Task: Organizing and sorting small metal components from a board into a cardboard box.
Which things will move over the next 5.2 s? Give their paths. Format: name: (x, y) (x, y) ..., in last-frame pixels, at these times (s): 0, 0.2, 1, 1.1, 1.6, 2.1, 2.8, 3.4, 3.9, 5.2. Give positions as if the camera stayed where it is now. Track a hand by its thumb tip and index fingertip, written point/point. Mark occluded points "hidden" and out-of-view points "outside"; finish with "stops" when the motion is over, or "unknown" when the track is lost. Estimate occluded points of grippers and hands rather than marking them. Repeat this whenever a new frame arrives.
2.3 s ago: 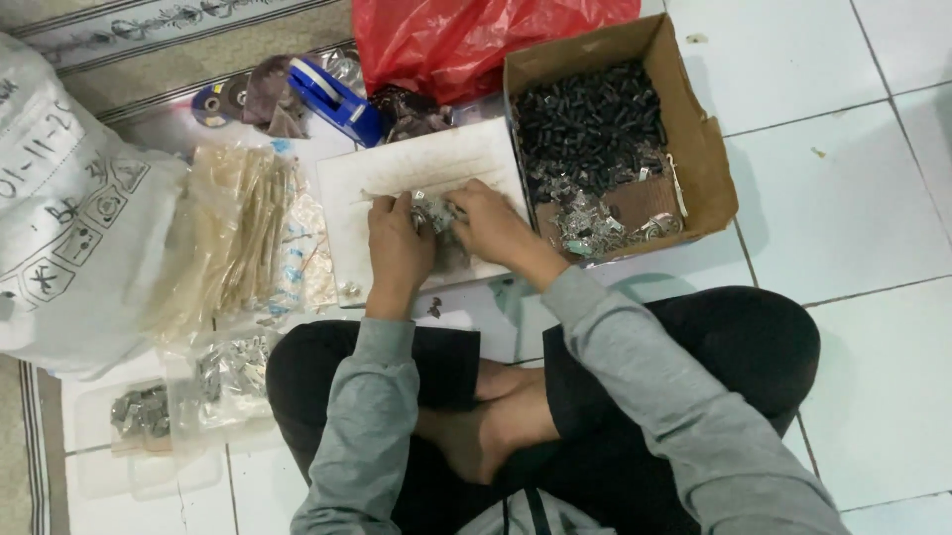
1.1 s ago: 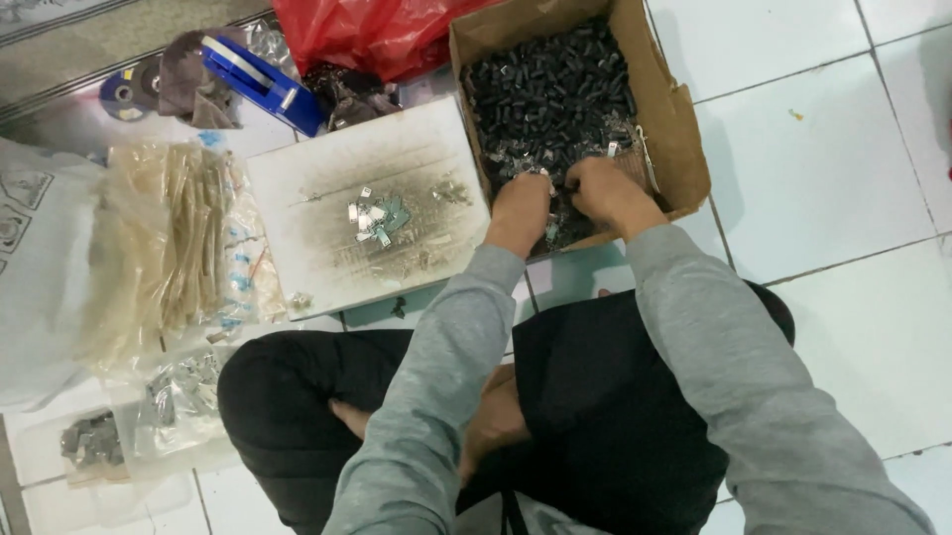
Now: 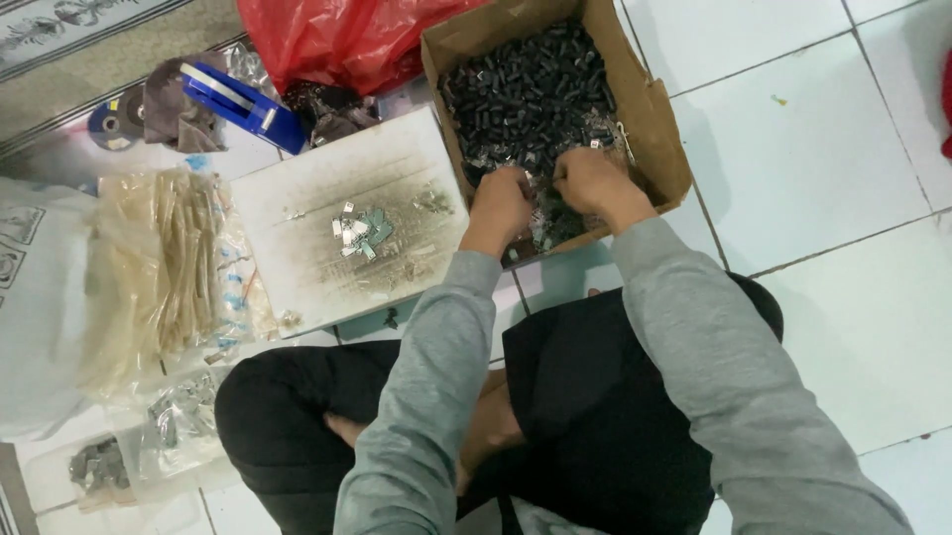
left hand: (520, 197)/(527, 190) (527, 183)/(528, 178) (515, 165)/(522, 170) (515, 166)/(522, 172) (521, 202)/(520, 204) (521, 177)/(512, 174) (519, 164)/(526, 170) (532, 180)/(525, 179) (527, 170)/(521, 171) (520, 167)/(529, 175)
right hand: (563, 177)/(564, 177) (561, 173)/(563, 175) (547, 195)/(546, 191) (551, 193)/(547, 182) (560, 178)/(565, 178) (545, 166)/(544, 172) (557, 182)/(556, 176) (570, 197)/(570, 188) (555, 215)/(559, 219) (554, 217)/(560, 223)

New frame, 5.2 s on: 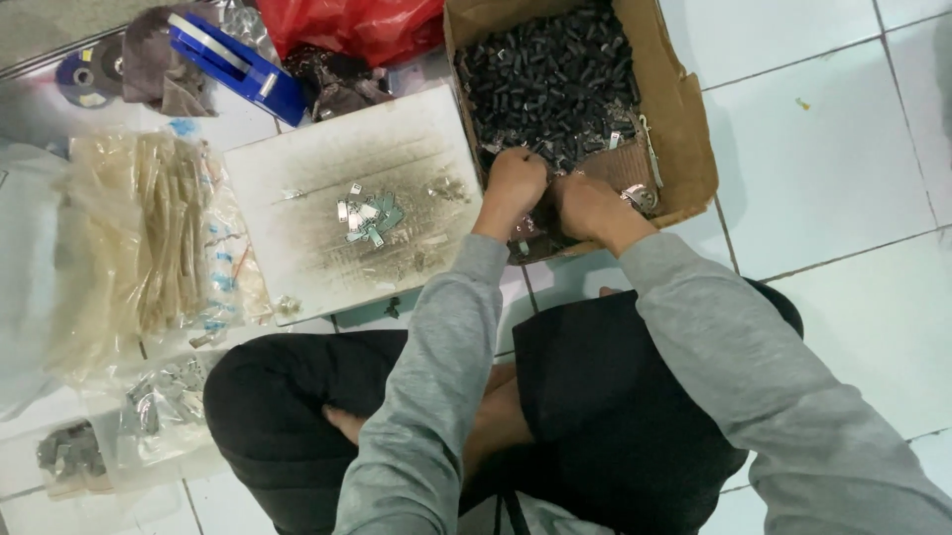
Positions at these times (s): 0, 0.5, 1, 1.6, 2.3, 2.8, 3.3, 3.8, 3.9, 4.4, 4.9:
bunch of small silver metal clips: hidden (553, 173) hidden hidden hidden hidden hidden hidden (568, 157) (568, 167) (550, 155)
left hand: (533, 153)/(539, 162) (557, 155)/(557, 161) (527, 141)/(527, 146) (528, 163)/(531, 159) (537, 157)/(542, 161) (554, 167)/(559, 175) (548, 168)/(553, 168) (547, 164)/(549, 165) (548, 163)/(550, 165) (557, 167)/(553, 168) (529, 127)/(549, 131)
right hand: (563, 207)/(568, 214) (571, 173)/(568, 174) (574, 161)/(568, 151) (579, 172)/(582, 164) (597, 170)/(600, 169) (593, 173)/(589, 167) (588, 163)/(591, 155) (588, 159)/(585, 158) (585, 153)/(581, 153) (580, 170)/(573, 160) (565, 146)/(566, 144)

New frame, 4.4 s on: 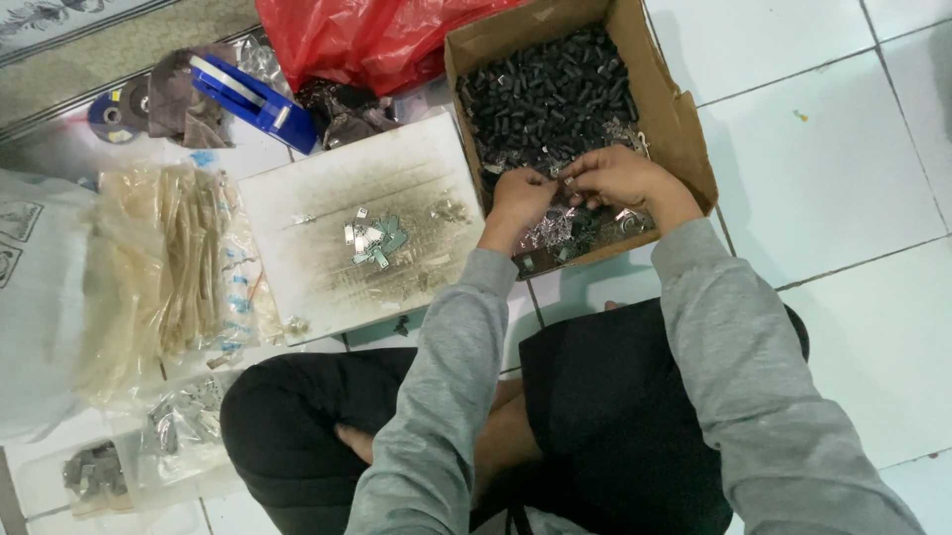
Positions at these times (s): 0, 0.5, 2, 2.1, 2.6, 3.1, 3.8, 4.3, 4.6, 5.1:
bunch of small silver metal clips: (561, 184) (543, 174) (343, 221) (340, 217) (339, 222) (339, 222) hidden hidden hidden hidden
left hand: (551, 185)/(548, 186) (521, 148)/(541, 151) (357, 245)/(330, 214) (354, 237)/(320, 207) (521, 185)/(518, 166) (544, 163)/(544, 162) (554, 141)/(561, 152) (528, 151)/(531, 160) (523, 152)/(528, 156) (550, 154)/(555, 151)
right hand: (573, 187)/(566, 177) (558, 165)/(559, 162) (376, 229)/(362, 196) (372, 225)/(358, 196) (606, 160)/(600, 143) (589, 161)/(583, 148) (575, 151)/(571, 139) (590, 181)/(600, 170) (581, 198)/(582, 184) (584, 154)/(578, 143)

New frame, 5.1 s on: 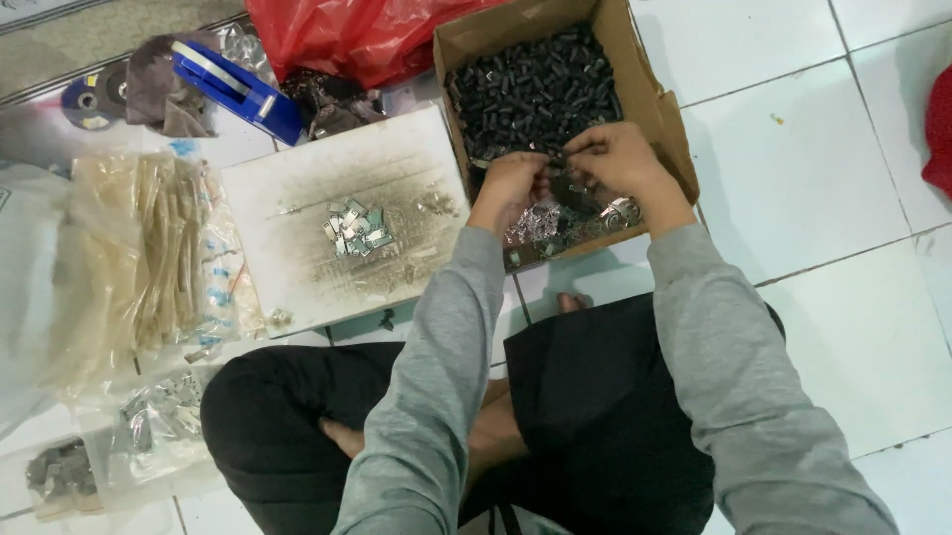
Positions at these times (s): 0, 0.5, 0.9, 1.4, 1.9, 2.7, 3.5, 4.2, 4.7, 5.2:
handful of small metal clips: (552, 169) (543, 176) (536, 180) hidden hidden hidden hidden hidden hidden hidden
left hand: (543, 162)/(547, 158) (531, 165)/(541, 163) (524, 148)/(535, 162) (524, 160)/(531, 170) (523, 158)/(533, 168) (511, 161)/(513, 163) (508, 178)/(507, 146) (510, 176)/(500, 161) (511, 175)/(502, 159) (514, 163)/(511, 159)
right hand: (577, 162)/(570, 151) (582, 193)/(581, 179) (613, 138)/(611, 130) (596, 164)/(611, 161) (587, 154)/(592, 159) (543, 158)/(532, 148) (550, 173)/(538, 152) (543, 133)/(533, 120) (547, 154)/(543, 124) (564, 175)/(577, 163)

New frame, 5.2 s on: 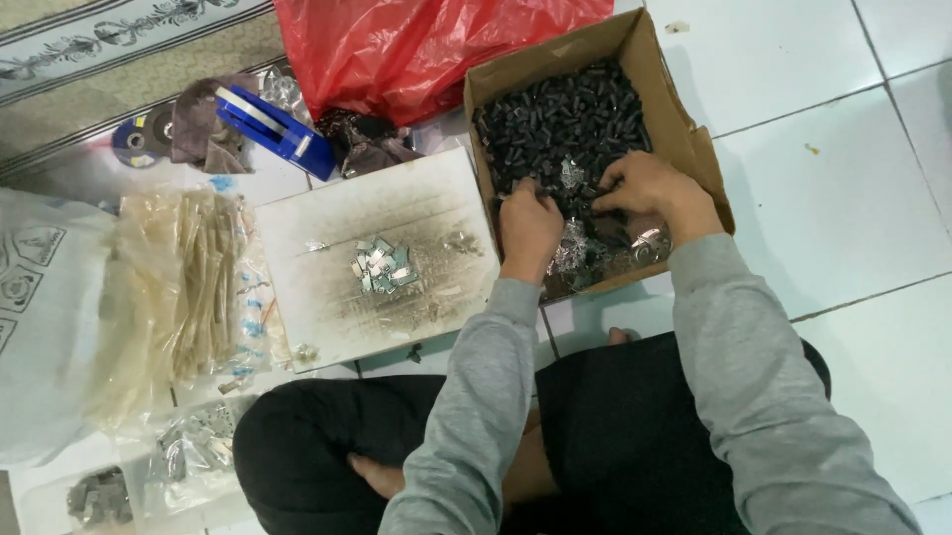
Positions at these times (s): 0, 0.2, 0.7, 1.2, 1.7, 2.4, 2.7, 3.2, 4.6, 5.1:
left hand: (542, 200)/(538, 195) (556, 194)/(560, 194) (556, 196)/(557, 199) (536, 186)/(542, 190) (530, 181)/(534, 189) (534, 160)/(541, 168) (521, 153)/(535, 162) (529, 167)/(535, 155) (532, 173)/(536, 176) (525, 179)/(533, 167)
right hand: (592, 209)/(606, 196) (588, 214)/(598, 199) (584, 190)/(586, 190) (573, 178)/(579, 170) (571, 174)/(574, 173) (562, 167)/(557, 168) (559, 202)/(555, 191) (569, 192)/(561, 189) (563, 184)/(565, 183) (566, 193)/(569, 194)

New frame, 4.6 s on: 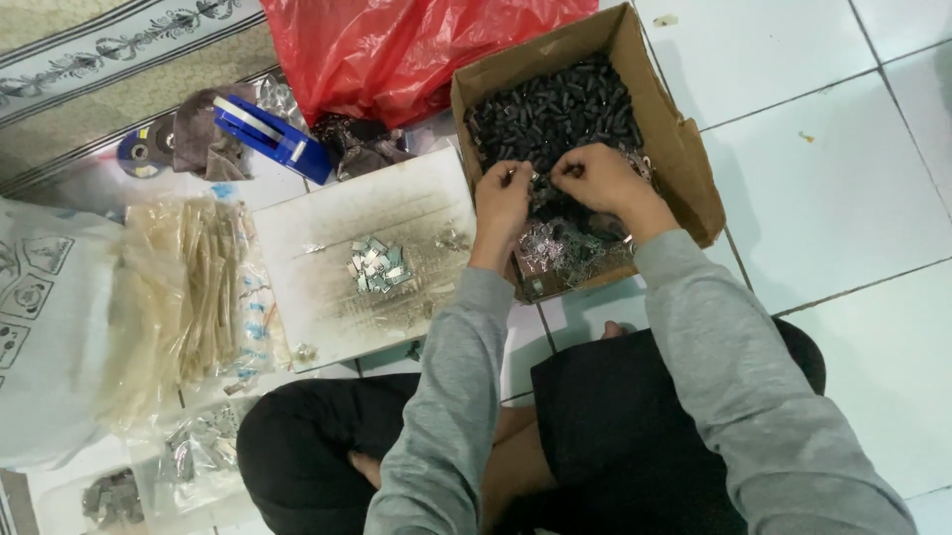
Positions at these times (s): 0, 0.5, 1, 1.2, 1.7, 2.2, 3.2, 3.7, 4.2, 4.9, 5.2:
handful of small metal clips: (531, 180) (525, 185) (535, 185) (545, 186) (533, 182) (523, 185) (518, 189) (517, 185) (544, 174) (453, 215) (378, 242)
left hand: (522, 166)/(527, 169) (514, 172)/(523, 160) (517, 182)/(532, 171) (534, 175)/(540, 173) (524, 167)/(531, 171) (526, 180)/(530, 183) (527, 189)/(530, 179) (523, 183)/(530, 181) (536, 159)/(538, 152) (429, 221)/(438, 179) (362, 251)/(356, 212)
right hand: (554, 176)/(557, 175) (557, 185)/(560, 186) (574, 185)/(577, 175) (573, 185)/(570, 180) (576, 195)/(571, 186) (569, 184)/(566, 185) (575, 176)/(560, 175) (572, 172)/(554, 164) (559, 157)/(550, 157) (465, 165)/(449, 159) (377, 210)/(366, 206)

